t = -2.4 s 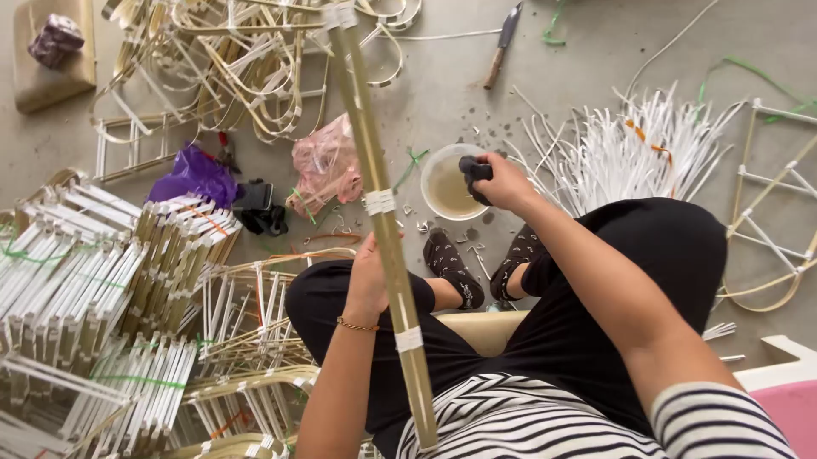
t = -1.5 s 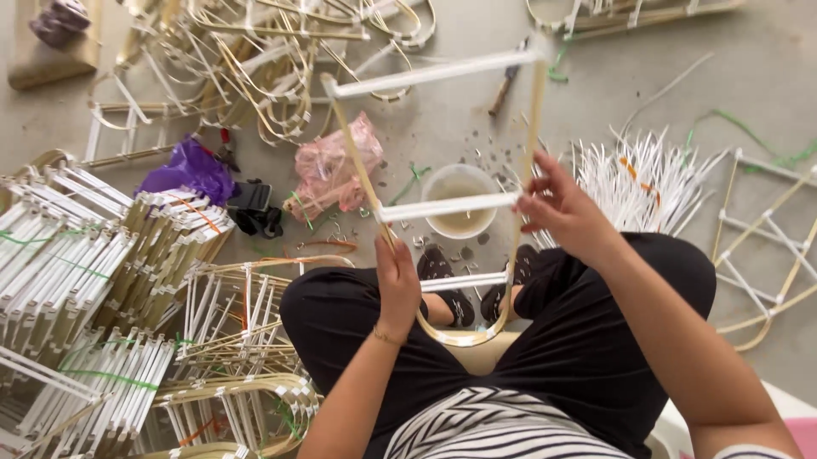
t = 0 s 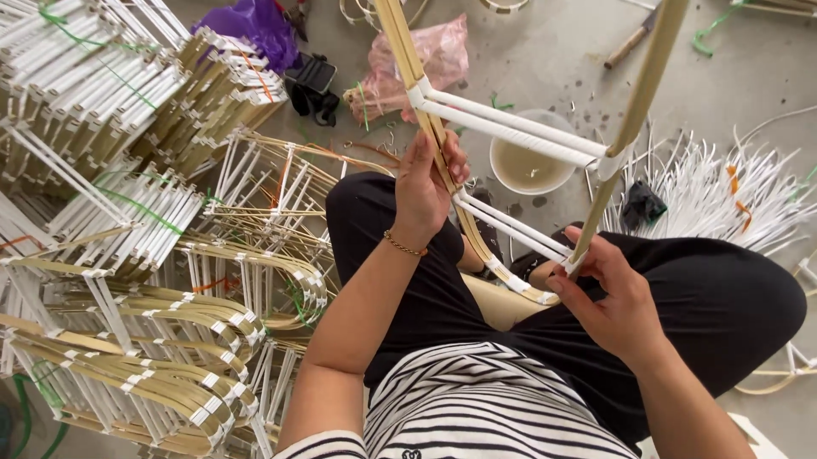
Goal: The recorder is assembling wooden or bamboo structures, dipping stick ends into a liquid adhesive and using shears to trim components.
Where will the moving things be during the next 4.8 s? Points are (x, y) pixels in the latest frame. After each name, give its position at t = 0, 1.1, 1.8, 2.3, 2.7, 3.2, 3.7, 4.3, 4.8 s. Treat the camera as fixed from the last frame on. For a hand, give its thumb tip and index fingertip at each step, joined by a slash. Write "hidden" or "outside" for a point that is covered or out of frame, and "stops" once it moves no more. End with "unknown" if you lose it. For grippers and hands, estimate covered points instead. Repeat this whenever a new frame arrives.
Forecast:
U-shaped bamboo frame with white rungs: (513, 128) (622, 96) hidden hidden hidden hidden hidden hidden hidden
left hand: (421, 135)/(444, 144) (505, 236)/(507, 224) (410, 66)/(401, 49) (406, 199)/(403, 184) (384, 194)/(378, 180) (398, 188)/(391, 177) (426, 194)/(416, 186) (518, 237)/(519, 214) unknown
right hand: (553, 281)/(571, 231) (651, 225)/(658, 194) (586, 220)/(599, 182) (762, 343)/(775, 336) (679, 344)/(687, 344) (612, 328)/(615, 324) (587, 356)/(585, 353) (716, 162)/(718, 159) (728, 20)/outside

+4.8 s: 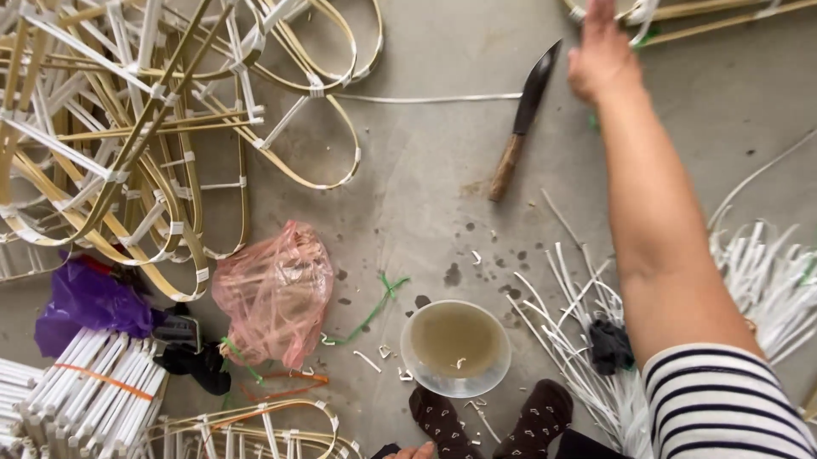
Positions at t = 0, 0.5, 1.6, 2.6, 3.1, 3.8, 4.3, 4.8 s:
U-shaped bamboo frame with white rungs: hidden (609, 73) outside hidden hidden hidden hidden hidden
bundle of bamboo frames: (715, 15) (715, 15) (715, 15) (715, 15) (792, 99) (687, 369) (610, 298) (610, 298)
green-handled scissors: outside outside outside outside outside outside (722, 438) outside
right hand: (569, 57)/outside (597, 187)/(624, 179) outside (641, 174)/(673, 134) (718, 135)/(735, 136) outside (689, 446)/(743, 438) outside

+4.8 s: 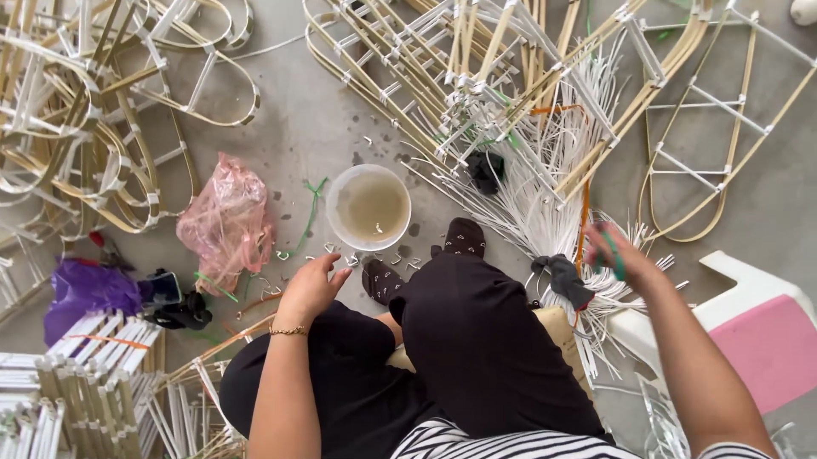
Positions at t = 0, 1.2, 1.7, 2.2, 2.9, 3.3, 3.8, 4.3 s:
green-handled scissors: (608, 249) (553, 267) stops
U-shaped bamboo frame with white rungs: hidden hidden outside (291, 239) (297, 230) (263, 291) (227, 357) (361, 306)
left hand: (347, 271)/(336, 255) (344, 268)/(331, 255) (343, 268)/(220, 218) (263, 327)/(243, 297) (284, 361)/(289, 309) (269, 367)/(278, 315) (254, 384)/(260, 333) outside/(270, 444)
right hand: (584, 231)/(583, 232) (552, 173)/(555, 166) (793, 98)/(778, 88) (540, 231)/(496, 142) (396, 263)/(385, 208) (362, 368)/(331, 312) (331, 443)/(293, 406) (438, 294)/(427, 237)

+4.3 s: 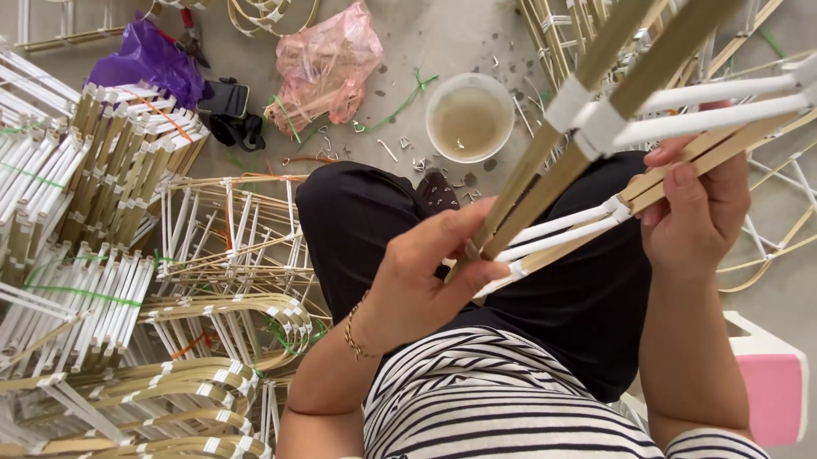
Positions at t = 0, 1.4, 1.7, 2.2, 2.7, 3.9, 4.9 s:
U-shaped bamboo frame with white rungs: (664, 121) (504, 200) (497, 189) (518, 164) (548, 167) (326, 329) (441, 270)
left hand: (501, 266)/(495, 204) (401, 176)/(424, 174) (399, 177)/(418, 175) (428, 205)/(432, 193) (449, 233)/(454, 210) (500, 347)/(480, 338) (409, 192)/(437, 157)
right hand: (682, 170)/(704, 114) (559, 308)/(591, 247) (557, 286)/(581, 236) (672, 114)/(656, 74) (703, 120)/(674, 89) (528, 347)/(531, 363) (662, 249)/(666, 244)

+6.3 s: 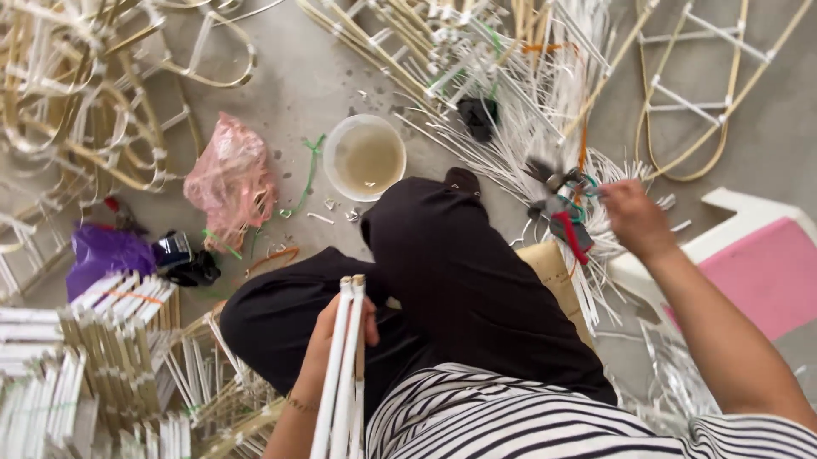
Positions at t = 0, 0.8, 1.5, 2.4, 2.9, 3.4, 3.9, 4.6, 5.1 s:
U-shaped bamboo frame with white rungs: (340, 376) (385, 447) (393, 456) (393, 435) (387, 424) (240, 376) (274, 227) (426, 157) (337, 111)
red-handled pruning shears: (562, 214) (573, 230) (507, 321) (488, 301) (479, 296) (616, 162) hidden hidden hidden
left hand: (362, 309)/(373, 307) (374, 340)/(374, 306) (381, 354)/(393, 325) (393, 330)/(406, 305) (398, 323)/(410, 301) (28, 263)/(49, 248) outside (343, 409)/(338, 377) (327, 350)/(306, 309)
right hand: (605, 204)/(599, 197) (580, 315)/(543, 258) (529, 393)/(470, 316) (502, 355)/(473, 299) (490, 328)/(482, 296) (590, 212)/(592, 193) (459, 278)/(437, 226) (428, 251)/(414, 230) (409, 243)/(396, 215)

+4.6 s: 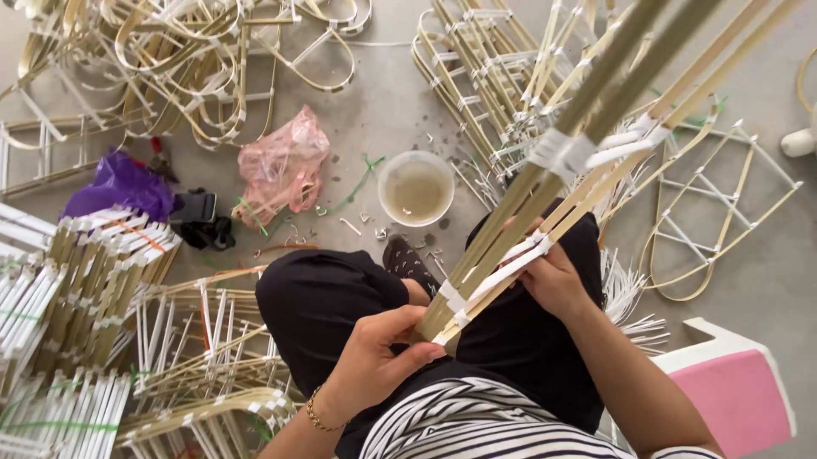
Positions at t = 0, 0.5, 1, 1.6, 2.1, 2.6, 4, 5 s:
U-shaped bamboo frame with white rungs: (587, 159) (515, 101) hidden hidden hidden hidden hidden hidden
red-handled pruning shears: hidden hidden hidden hidden (634, 271) hidden hidden (607, 293)
U-shaped bamboo frame with white rungs: (657, 159) (657, 159) (657, 159) (670, 159) (701, 150) (490, 160) (425, 142) (435, 183)
left hand: (440, 351)/(440, 321) (411, 303)/(401, 260) (247, 119)/(199, 105) (441, 271)/(433, 251) (466, 217)/(446, 164) (368, 206)/(359, 178) (372, 257)/(397, 227) (455, 276)/(466, 252)
right hand: (521, 250)/(513, 228) (506, 238)/(499, 211) (581, 223)/(561, 196) (576, 170)/(605, 174) (781, 202)/(775, 203) (705, 190)/(706, 184) (482, 318)/(483, 278) (575, 301)/(587, 298)

